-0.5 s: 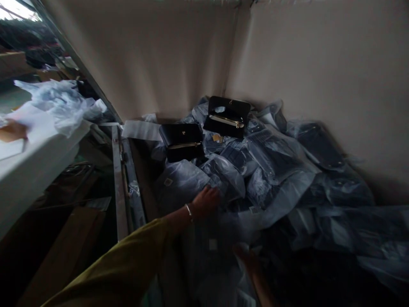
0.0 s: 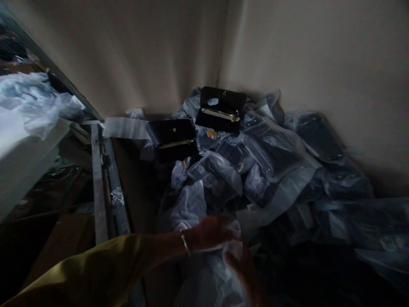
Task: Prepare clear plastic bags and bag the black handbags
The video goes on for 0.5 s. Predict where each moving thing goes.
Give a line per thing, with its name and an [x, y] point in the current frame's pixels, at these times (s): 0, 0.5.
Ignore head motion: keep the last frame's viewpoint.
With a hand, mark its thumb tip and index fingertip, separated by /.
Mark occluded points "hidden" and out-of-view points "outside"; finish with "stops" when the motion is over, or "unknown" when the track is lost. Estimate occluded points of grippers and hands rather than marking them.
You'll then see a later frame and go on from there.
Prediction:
bunch of clear plastic bags: [220, 256] [235, 257]

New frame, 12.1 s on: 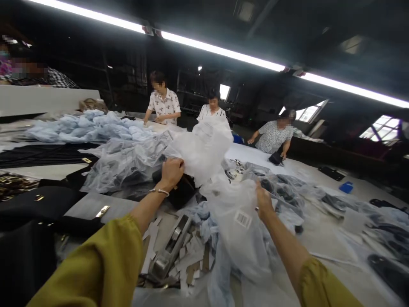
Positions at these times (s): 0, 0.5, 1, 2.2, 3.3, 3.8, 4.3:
bunch of clear plastic bags: [264, 253] [235, 227] stops
clear printed plastic bag: [203, 152] [209, 162] outside outside hidden outside outside
left hand: [185, 166]/[185, 166] [195, 160]/[191, 161] [117, 278]/[119, 245] outside outside outside outside

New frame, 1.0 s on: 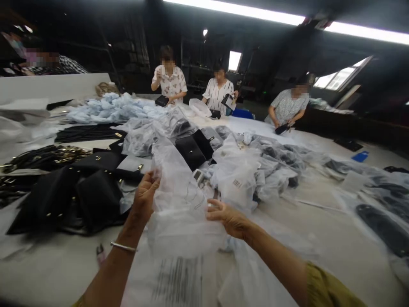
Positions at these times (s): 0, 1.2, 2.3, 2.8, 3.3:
clear printed plastic bag: [179, 200] [154, 295] outside [158, 296] [161, 276]
left hand: [162, 180]/[158, 172] [176, 236]/[171, 238] [196, 273]/[189, 269] [150, 220]/[149, 223] [180, 262]/[189, 244]
right hand: [209, 216]/[207, 200] outside outside [214, 272]/[213, 289] [202, 239]/[211, 232]

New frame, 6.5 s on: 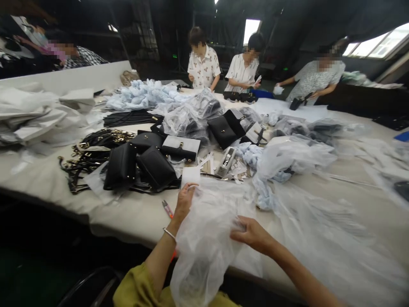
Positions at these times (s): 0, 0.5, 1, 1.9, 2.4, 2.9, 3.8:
clear printed plastic bag: [203, 243] [212, 236] [236, 192] [225, 197] [234, 210] [219, 202] [227, 221]
right hand: [233, 229]/[232, 227] [254, 218]/[236, 215] unknown

